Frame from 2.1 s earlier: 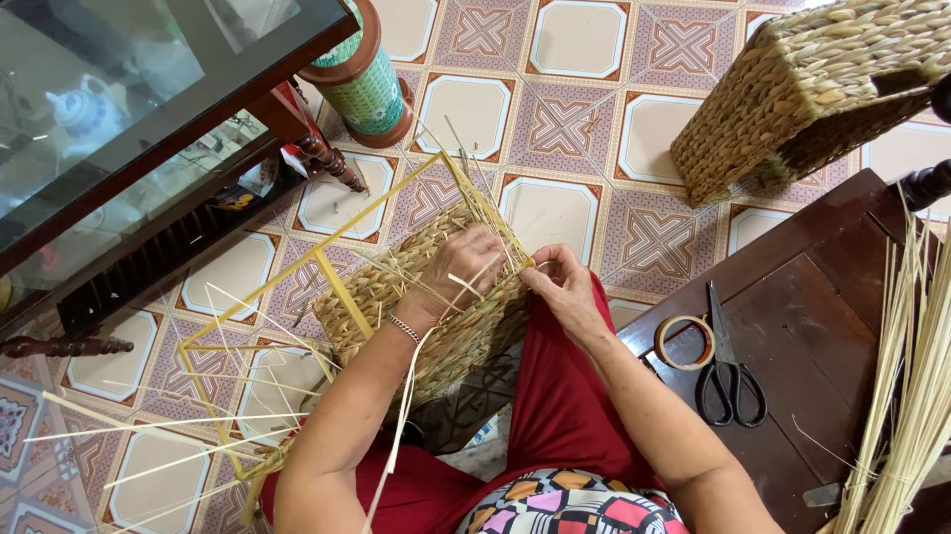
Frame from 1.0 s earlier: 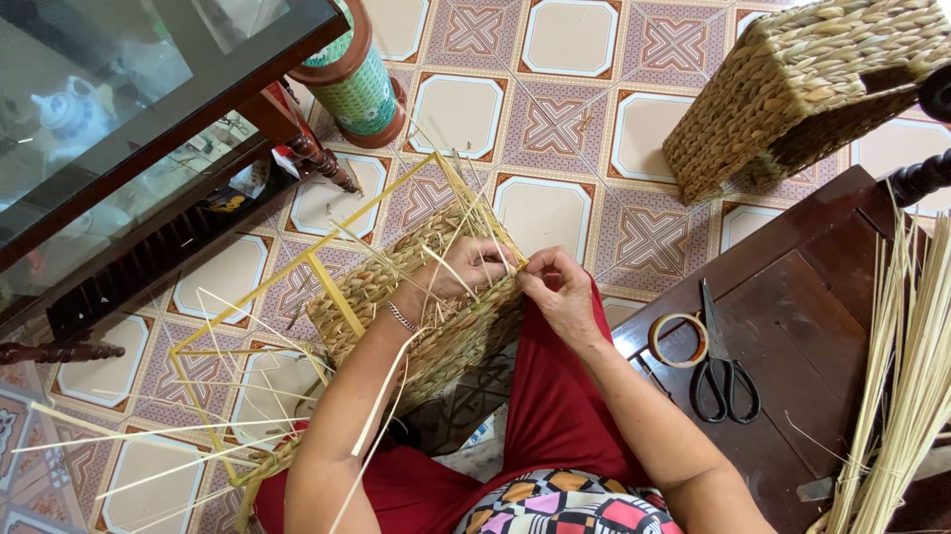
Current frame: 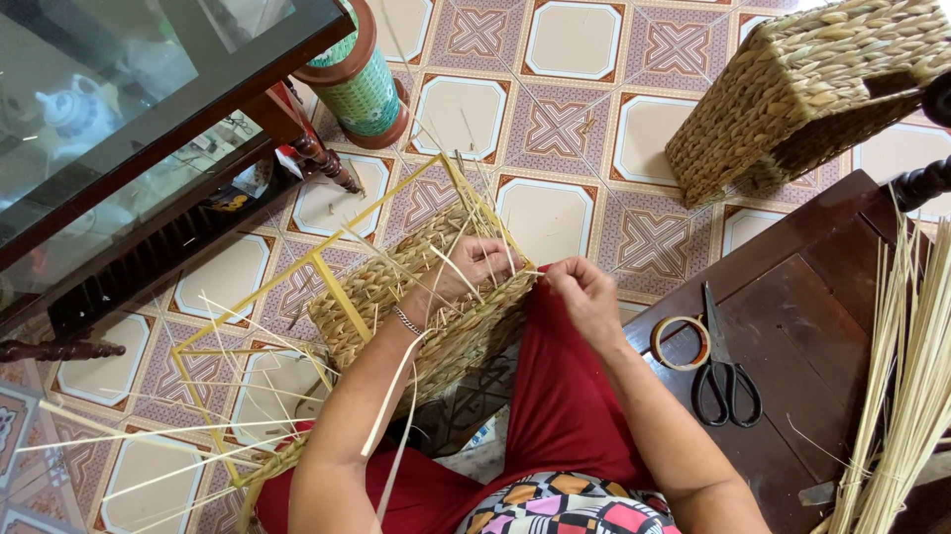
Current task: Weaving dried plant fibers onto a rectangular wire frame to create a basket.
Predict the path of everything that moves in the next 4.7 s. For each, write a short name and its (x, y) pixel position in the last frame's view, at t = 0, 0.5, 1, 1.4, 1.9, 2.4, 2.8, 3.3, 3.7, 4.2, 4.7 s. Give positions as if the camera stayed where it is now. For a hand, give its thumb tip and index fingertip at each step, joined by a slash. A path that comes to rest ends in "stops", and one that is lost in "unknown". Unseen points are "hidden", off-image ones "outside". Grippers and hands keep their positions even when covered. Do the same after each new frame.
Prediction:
yellow wire basket frame with partly woven side: (360, 326) (356, 329) (359, 329) (360, 328) (359, 326) (357, 328) (358, 327) (372, 338) (354, 342) (382, 329) (361, 317)
left hand: (512, 258)/(516, 268) (513, 264)/(517, 263) (509, 270)/(514, 265) (505, 263)/(514, 257) (516, 266)/(513, 262) (509, 259)/(517, 271) (486, 264)/(499, 255) (347, 403)/(356, 386) (270, 466)/(249, 491) (282, 479)/(279, 473) (257, 492)/(260, 474)
right hand: (554, 273)/(551, 279) (528, 250)/(528, 250) (526, 278)/(531, 265) (528, 275)/(539, 261) (528, 275)/(537, 272) (522, 282)/(531, 275) (544, 272)/(544, 272) (533, 268)/(532, 260) (509, 241)/(511, 244) (513, 209)/(519, 213) (451, 315)/(453, 312)

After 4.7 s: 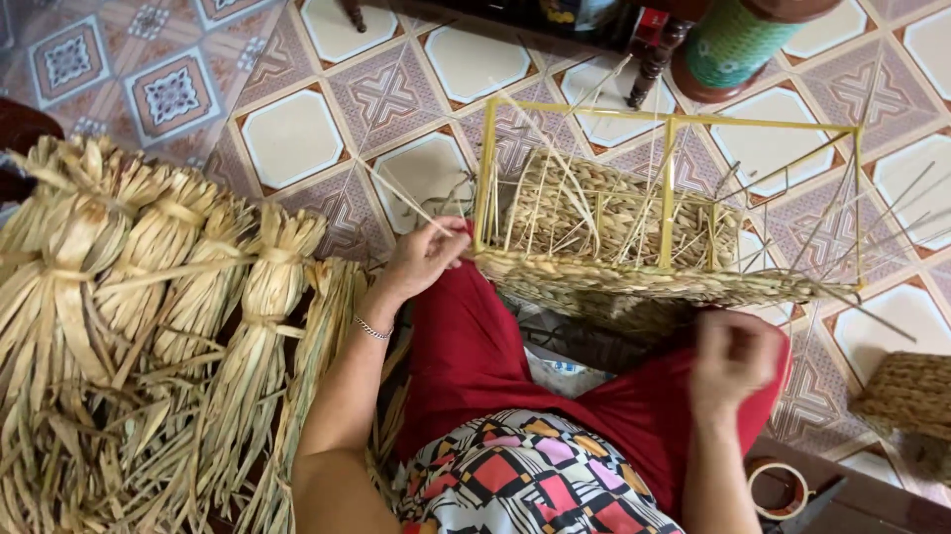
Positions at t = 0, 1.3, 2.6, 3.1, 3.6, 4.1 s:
long flat dried fiber strand: hidden hidden hidden hidden (359, 334) (467, 319)
left hand: (463, 241)/(465, 230) (507, 229)/(509, 223) (517, 222)/(504, 194) (376, 280)/(375, 285) (371, 282)/(364, 286) (464, 288)/(463, 282)
right hand: (720, 316)/(729, 318) (534, 240)/(535, 212) (653, 289)/(647, 278) (667, 296)/(658, 288) (712, 365)/(712, 363) (562, 360)/(555, 331)

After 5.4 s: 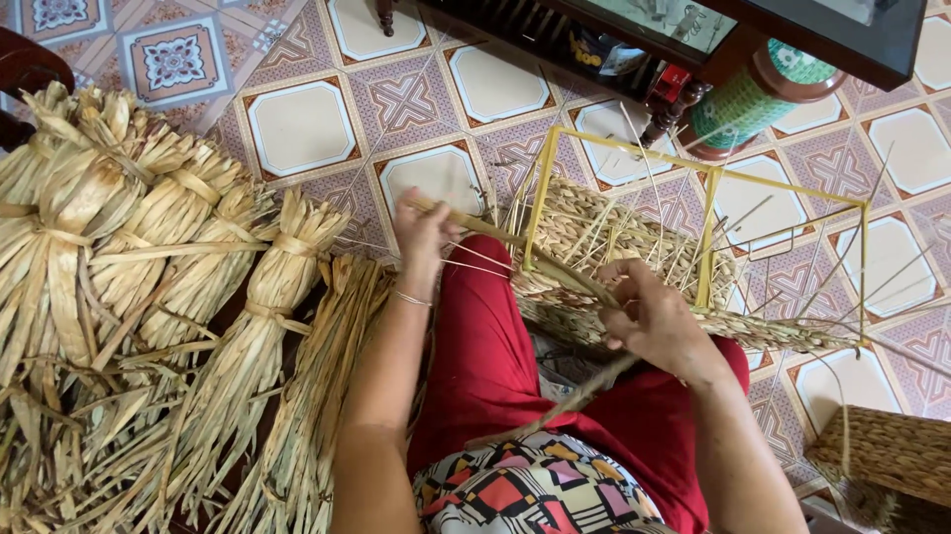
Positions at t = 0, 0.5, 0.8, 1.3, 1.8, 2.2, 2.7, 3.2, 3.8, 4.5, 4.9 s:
long flat dried fiber strand: (572, 279) (517, 254) (471, 232) (360, 209) (679, 350) (646, 359) (660, 371) (599, 372) (728, 355) (678, 367) (660, 363)
left hand: (446, 203)/(419, 184) (368, 203)/(329, 194) (320, 175)/(285, 173) (216, 132)/(153, 57) (526, 279)/(549, 256) (550, 271)/(552, 263) (566, 279)/(571, 255) (580, 302)/(559, 282) (541, 264)/(538, 271) (556, 280)/(555, 276) (560, 269)/(549, 269)
right hand: (607, 312)/(602, 277) (579, 290)/(573, 270) (552, 266)/(563, 258) (526, 266)/(536, 233) (567, 280)/(570, 268) (584, 302)/(585, 273) (604, 286)/(605, 265) (605, 287)/(620, 289) (649, 289)/(643, 275) (642, 327)/(612, 318) (600, 317)/(609, 287)

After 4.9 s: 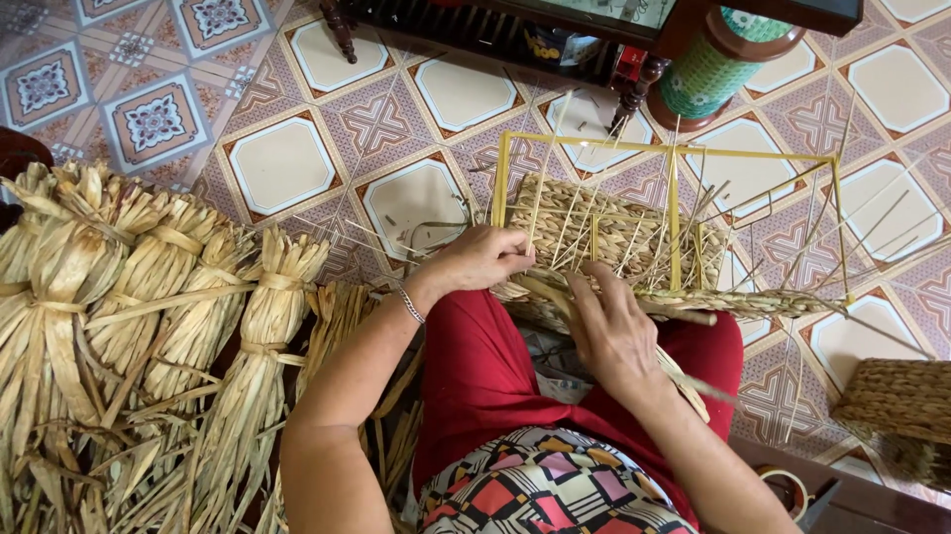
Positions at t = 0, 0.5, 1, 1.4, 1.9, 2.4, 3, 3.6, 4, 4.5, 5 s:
long flat dried fiber strand: (639, 341) (591, 317) (617, 304) (574, 302) (585, 326) (574, 320) (584, 361) (687, 375) (685, 320) (653, 333) (674, 356)
left hand: (531, 263)/(521, 264) (524, 253)/(518, 254) (522, 267)/(538, 270) (522, 266)/(524, 244) (549, 281)/(548, 280) (537, 283)/(528, 286) (540, 266)/(547, 261) (566, 327)/(566, 303) (564, 294)/(571, 277) (557, 277)/(548, 277) (568, 265)/(571, 211)
right hand: (571, 305)/(574, 274) (568, 313)/(565, 304) (621, 261)/(598, 254) (562, 281)/(556, 244) (574, 280)/(575, 256) (576, 276)/(583, 288) (594, 321)/(567, 323) (621, 344)/(610, 315) (638, 299)/(642, 293) (591, 294)/(617, 286) (606, 307)/(618, 293)

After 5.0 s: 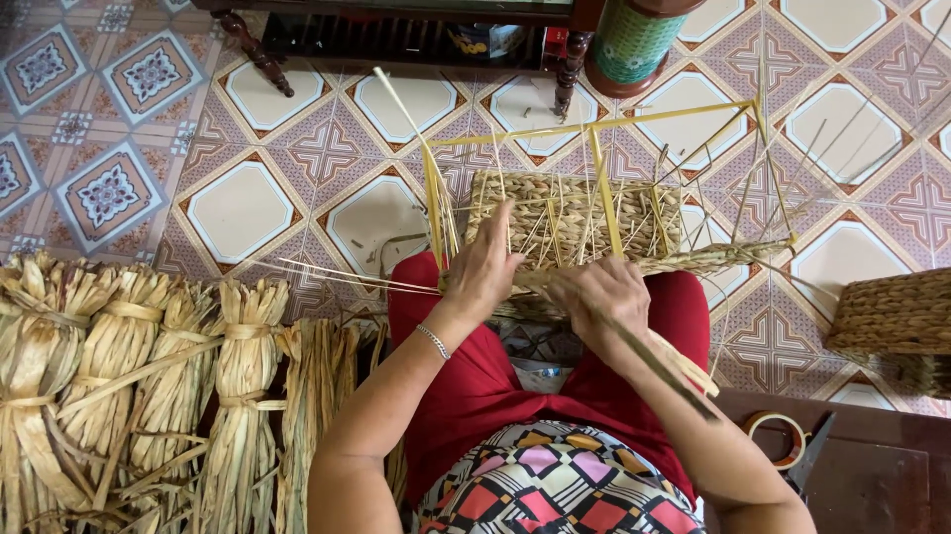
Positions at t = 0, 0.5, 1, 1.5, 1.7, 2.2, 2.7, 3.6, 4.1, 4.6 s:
long flat dried fiber strand: (632, 319) (564, 291) (572, 279) (557, 306) (562, 315) (573, 305) (673, 314) (606, 320) (605, 305) (622, 309)
left hand: (517, 253)/(505, 200) (522, 273)/(520, 263) (524, 280)/(530, 265) (528, 271)/(517, 273) (540, 253)/(531, 229) (538, 266)/(544, 261) (563, 308)/(545, 283) (541, 254)/(531, 251) (539, 261)/(528, 212) (545, 260)/(523, 203)
right hand: (554, 286)/(561, 270) (549, 291)/(550, 250) (555, 302)/(531, 289) (560, 269)/(570, 269) (572, 293)/(583, 291) (573, 331)/(574, 292) (591, 288)/(585, 280) (577, 302)/(594, 300) (649, 286)/(657, 275) (637, 253)/(644, 251)

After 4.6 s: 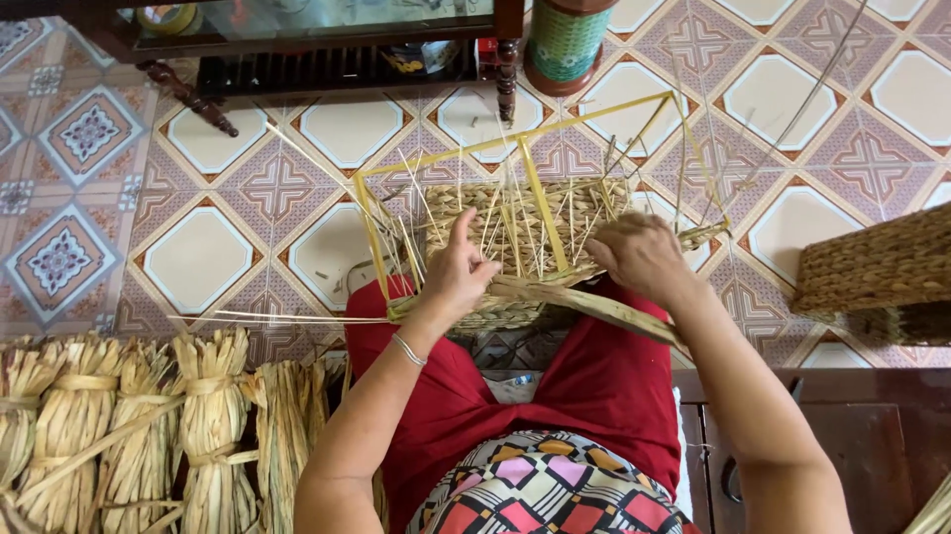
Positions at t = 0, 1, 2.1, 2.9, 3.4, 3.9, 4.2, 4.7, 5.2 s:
yellow wire basket frame with partly woven side: (550, 234) (547, 230) (543, 231) (547, 233) (539, 225) (532, 230) stops
long flat dried fiber strand: (580, 301) (590, 293) (570, 317) (560, 305) (560, 309) (543, 314) (531, 321) stops
left hand: (498, 263)/(469, 210) (507, 278)/(505, 259) (524, 284)/(518, 273) (520, 261)/(491, 216) (419, 277)/(415, 273) (368, 282)/(377, 290) (355, 276)/(362, 276) (287, 407)/(269, 394) (304, 379)/(307, 369)
right hand: (584, 245)/(592, 241) (542, 292)/(535, 273) (528, 274)/(549, 262) (549, 323)/(556, 277) (531, 270)/(541, 263) (518, 264)/(534, 261) (510, 258)/(529, 261) (508, 265)/(526, 265) (516, 269)/(529, 262)

